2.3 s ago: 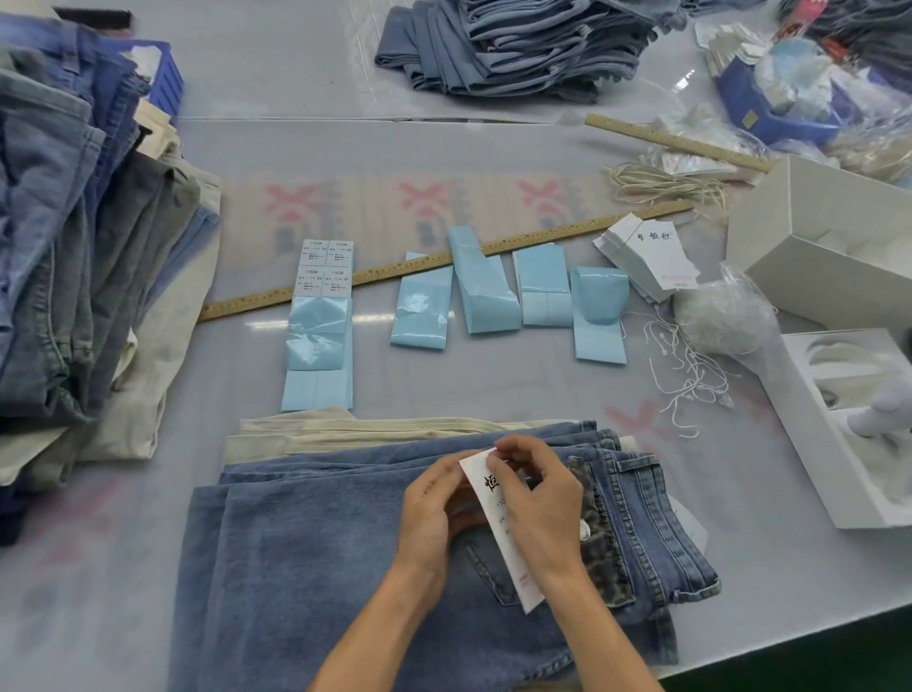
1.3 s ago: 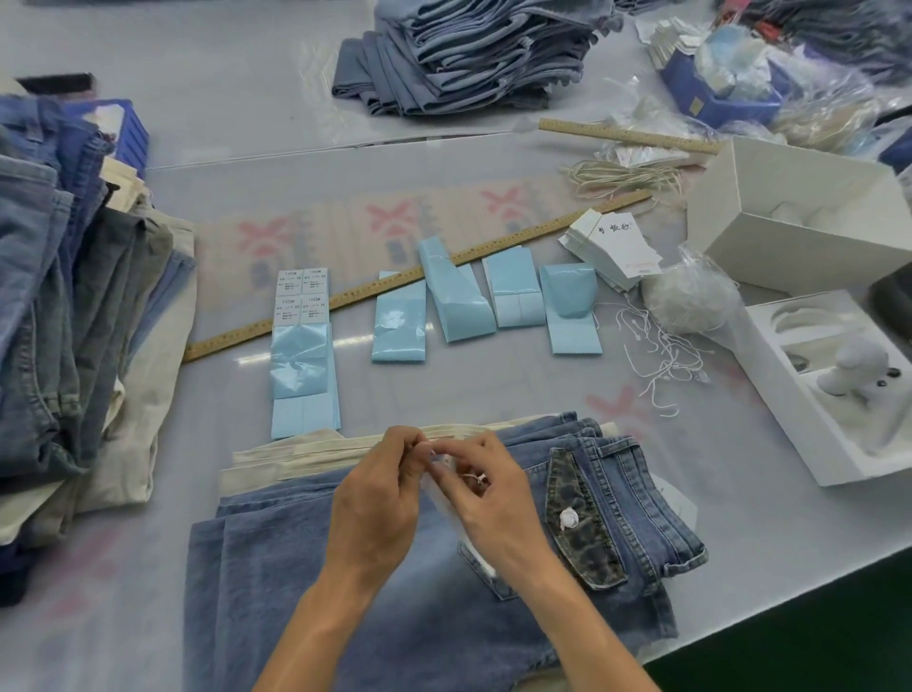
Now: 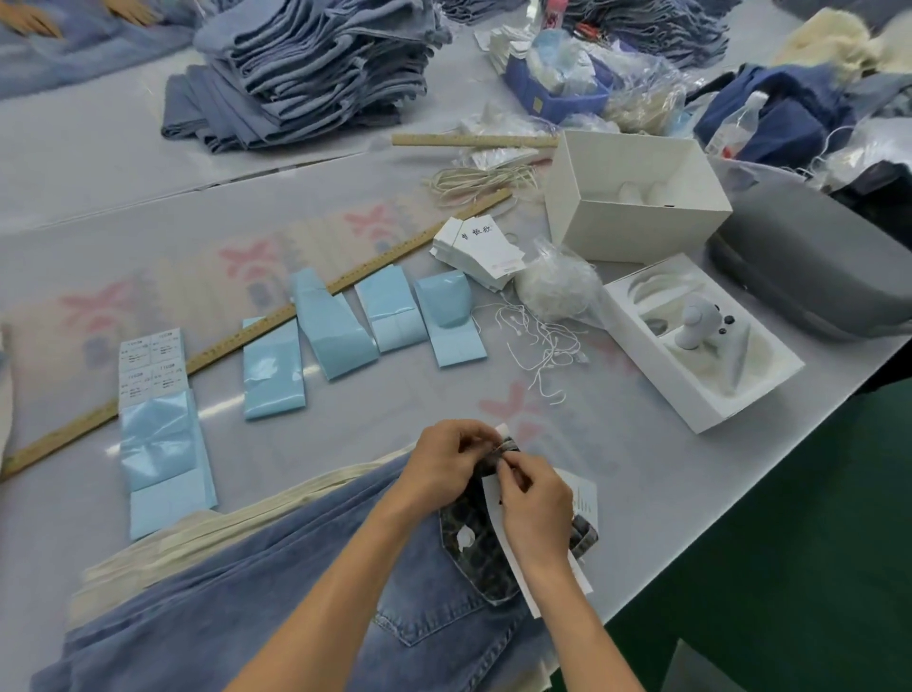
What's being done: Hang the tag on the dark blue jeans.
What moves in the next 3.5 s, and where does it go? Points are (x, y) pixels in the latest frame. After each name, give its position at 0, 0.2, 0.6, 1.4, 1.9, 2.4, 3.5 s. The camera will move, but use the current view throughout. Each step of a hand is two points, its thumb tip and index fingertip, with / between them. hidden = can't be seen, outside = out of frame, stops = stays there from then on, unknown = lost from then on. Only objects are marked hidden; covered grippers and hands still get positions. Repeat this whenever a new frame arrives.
white hang tag with string: (506, 539) (501, 540) (512, 531) (536, 524) (546, 504) (543, 445) (552, 452)
left hand: (486, 444)/(499, 448) (481, 448)/(492, 447) (474, 439)/(475, 445) (503, 422)/(504, 423) (521, 454)/(521, 453) (507, 462)/(503, 449) (504, 453)/(489, 440)
right hand: (502, 462)/(497, 456) (496, 461)/(491, 453) (508, 460)/(501, 443) (559, 504)/(558, 497) (540, 457)/(532, 442) (523, 459)/(520, 449) (512, 457)/(508, 449)

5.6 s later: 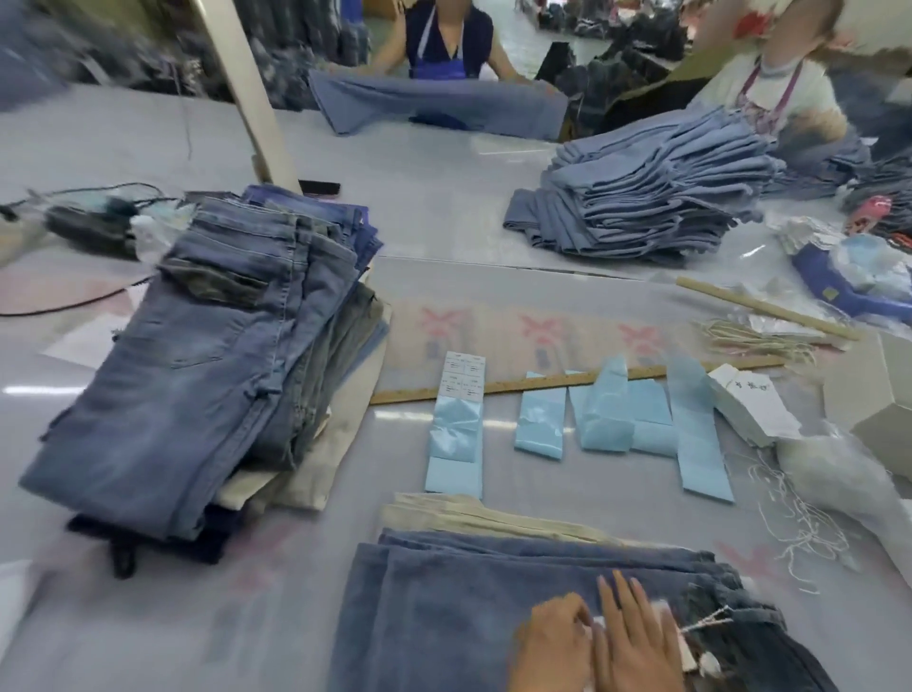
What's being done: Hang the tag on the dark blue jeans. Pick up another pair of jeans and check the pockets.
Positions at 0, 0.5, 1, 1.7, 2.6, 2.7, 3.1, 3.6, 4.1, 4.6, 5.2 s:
blue jeans with camouflage pocket flap: (192, 368) (183, 367) (176, 366) (204, 350) (206, 369) (203, 364) (318, 281) (555, 612) (550, 643) (558, 646) (552, 640)

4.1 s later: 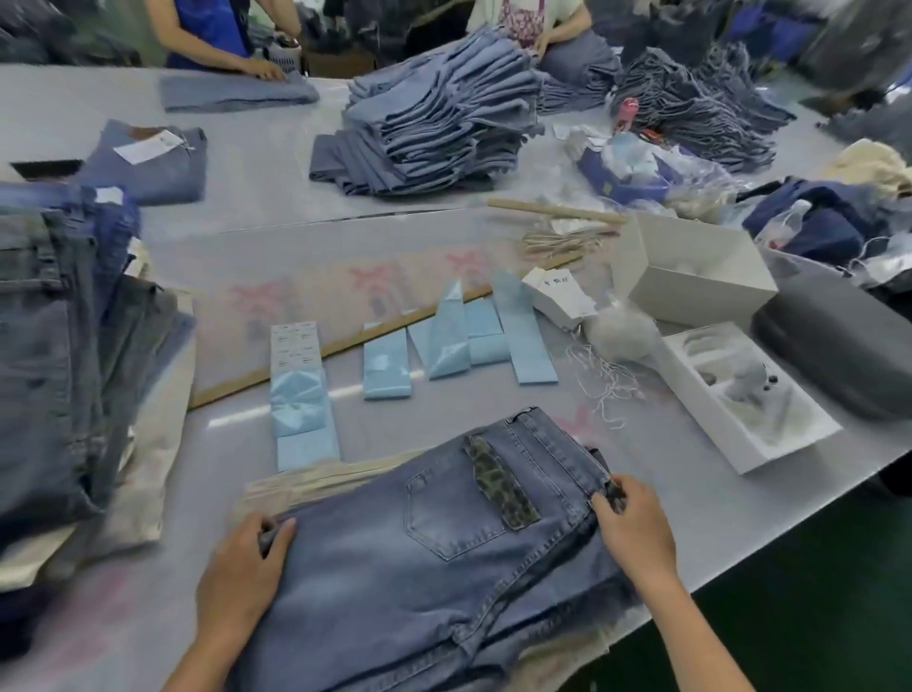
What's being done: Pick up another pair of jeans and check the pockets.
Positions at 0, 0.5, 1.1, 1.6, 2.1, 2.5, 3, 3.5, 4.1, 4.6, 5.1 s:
blue jeans with camouflage pocket flap: (428, 556) (420, 556) (405, 555) (412, 563) (408, 561) (397, 569) (400, 576) (396, 572) (397, 570) (395, 578) (394, 580)
left hand: (291, 524)/(275, 545) (459, 457)/(446, 438) (489, 473)/(442, 421) (440, 523)/(449, 459) (466, 531)/(479, 503) (514, 530)/(495, 527) (451, 527)/(462, 504) (426, 462)/(448, 453) (481, 631)/(491, 565) (470, 531)/(478, 551) (462, 584)/(504, 547)
right hand: (596, 495)/(599, 490) (472, 581)/(457, 558) (488, 514)/(494, 467) (542, 499)/(535, 435) (534, 479)/(536, 453) (515, 504)/(503, 465) (514, 521)/(503, 474) (542, 529)/(525, 473) (556, 507)/(552, 459) (529, 616)/(543, 598) (525, 568)/(532, 586)

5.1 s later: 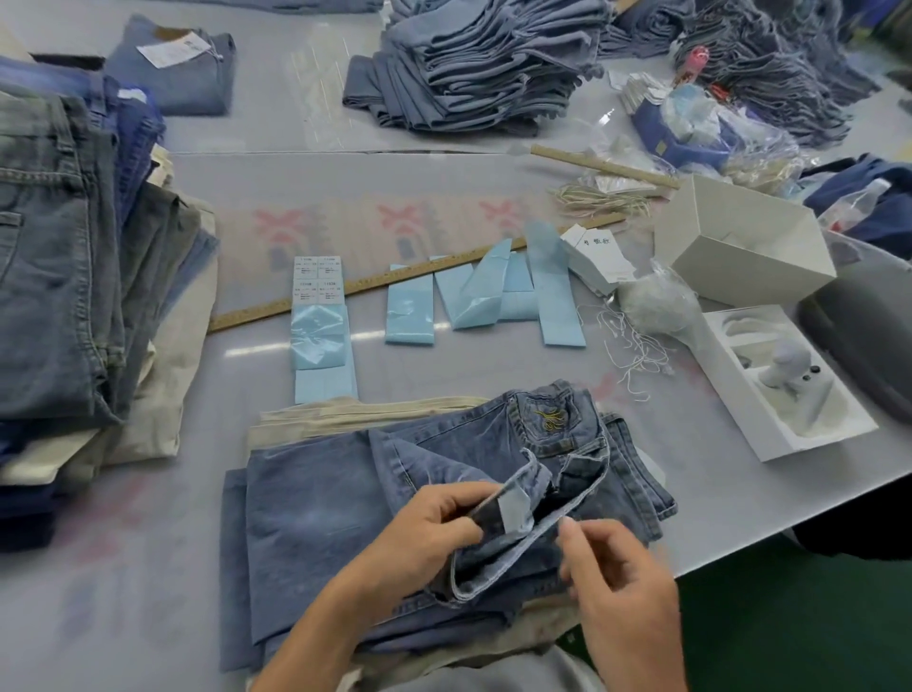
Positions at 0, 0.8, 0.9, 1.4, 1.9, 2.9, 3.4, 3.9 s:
blue jeans with camouflage pocket flap: (413, 521) (422, 509) (421, 509) (423, 500) (422, 498) (438, 501) (436, 483) (434, 492)
left hand: (482, 533)/(530, 503) (508, 496)/(530, 483) (514, 506)/(534, 490) (519, 527)/(525, 495) (516, 518)/(525, 488) (583, 409)/(563, 381) (588, 387)/(572, 366) (319, 465)/(281, 457)
right hand: (553, 525)/(556, 544) (557, 502)/(506, 536) (556, 499)/(509, 538) (524, 559)/(515, 545) (516, 567)/(515, 540) (603, 474)/(623, 436) (588, 452)/(600, 465) (575, 446)/(589, 454)

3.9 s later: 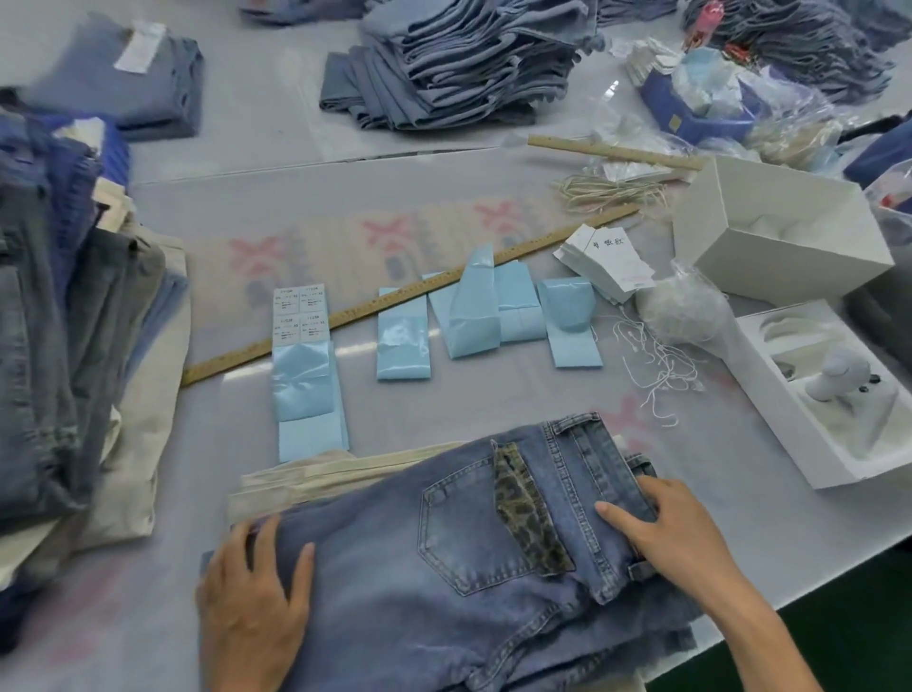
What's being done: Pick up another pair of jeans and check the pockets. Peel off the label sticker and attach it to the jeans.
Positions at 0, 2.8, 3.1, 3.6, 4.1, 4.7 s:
blue jeans with camouflage pocket flap: (435, 564) (354, 503) stops
blue backing strip with white labels: (306, 374) hidden (318, 388) (319, 387) (321, 391) (319, 382)
small white label sticker: hidden (297, 343) (302, 347) (311, 354) (302, 362) (312, 353)

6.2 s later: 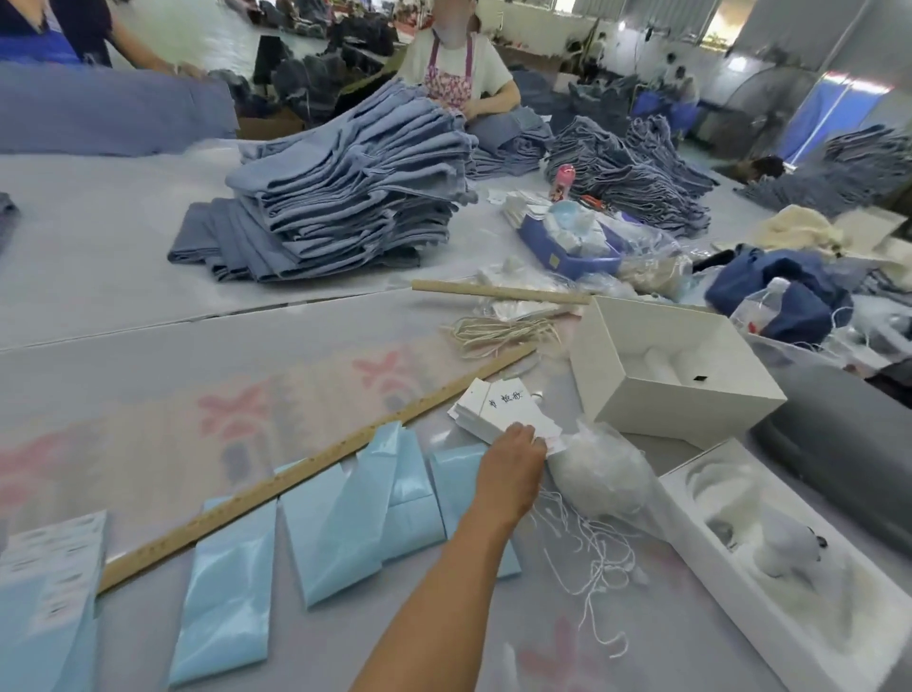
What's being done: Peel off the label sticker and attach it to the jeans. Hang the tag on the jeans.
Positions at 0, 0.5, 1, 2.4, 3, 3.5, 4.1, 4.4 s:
small white label sticker: hidden hidden (497, 636) outside outside outside outside outside
white hang tag with black lettering: hidden (522, 416) (509, 464) outside outside outside outside outside

